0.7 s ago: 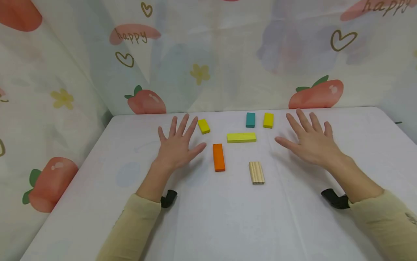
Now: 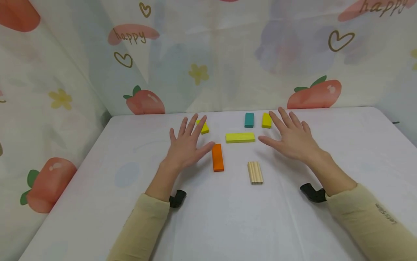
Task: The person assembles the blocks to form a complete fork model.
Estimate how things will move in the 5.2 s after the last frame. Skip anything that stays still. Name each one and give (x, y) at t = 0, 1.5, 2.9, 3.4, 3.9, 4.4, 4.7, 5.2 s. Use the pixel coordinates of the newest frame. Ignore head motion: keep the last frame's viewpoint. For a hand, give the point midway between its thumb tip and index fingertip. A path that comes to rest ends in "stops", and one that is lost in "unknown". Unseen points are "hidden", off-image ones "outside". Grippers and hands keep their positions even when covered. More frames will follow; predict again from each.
left hand: (217, 130) (226, 131) (228, 146) (227, 152) (226, 156) (226, 162) stops
right hand: (272, 125) (253, 126) (251, 132) (252, 134) (252, 136) stops

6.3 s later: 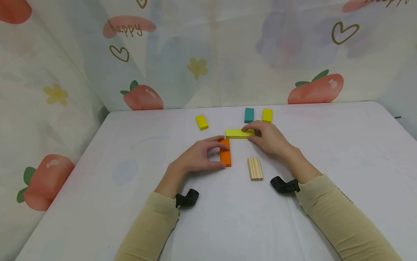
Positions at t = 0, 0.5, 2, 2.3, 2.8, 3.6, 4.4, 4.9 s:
long yellow block: (240, 133) (239, 131) (235, 129) (234, 130) stops

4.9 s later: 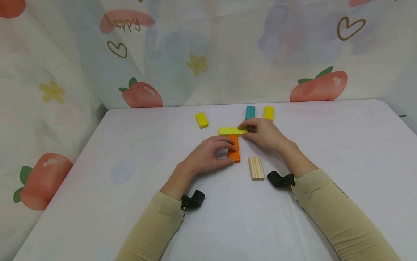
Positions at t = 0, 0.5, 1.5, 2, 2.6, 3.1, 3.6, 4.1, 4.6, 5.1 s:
left hand: (242, 157) (242, 157) (243, 157) (243, 156) (242, 147) (242, 143) (240, 139) (241, 138) (243, 142) (243, 144)

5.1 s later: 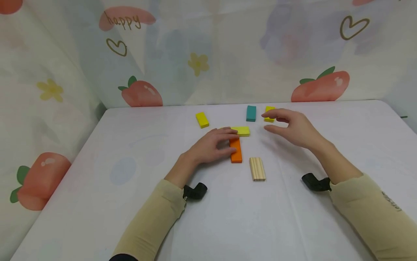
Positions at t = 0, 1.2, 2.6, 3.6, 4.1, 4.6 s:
striped natural wood block: (257, 169) (257, 169) (257, 169) (254, 165) (252, 163) (245, 168)
right hand: (271, 123) (264, 164) (264, 173) (262, 168) (260, 167) (252, 172)

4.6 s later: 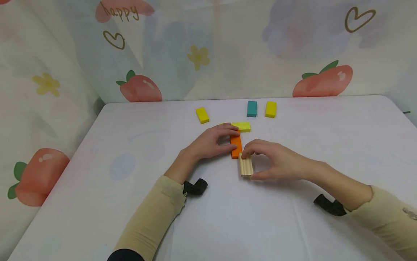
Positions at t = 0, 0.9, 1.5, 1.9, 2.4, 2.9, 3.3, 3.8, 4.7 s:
striped natural wood block: (246, 165) (239, 174) (239, 174) (239, 174) (240, 171) stops
right hand: (253, 169) (248, 177) (248, 175) (247, 177) (248, 175) (248, 173) (248, 172) (248, 172) (259, 141)

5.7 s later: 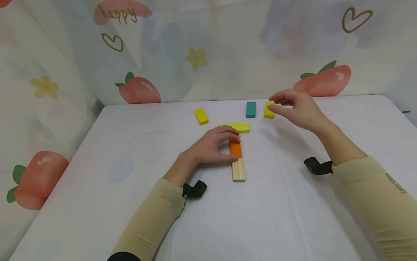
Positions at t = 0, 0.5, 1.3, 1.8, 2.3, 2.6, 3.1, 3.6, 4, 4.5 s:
short yellow block: (269, 110) (269, 110) (269, 110) (269, 110) (269, 110) (269, 110) (269, 112) (265, 116) stops
right hand: (276, 104) (277, 100) (275, 109) (274, 111) (275, 112) (275, 112) (275, 113) (271, 116) stops

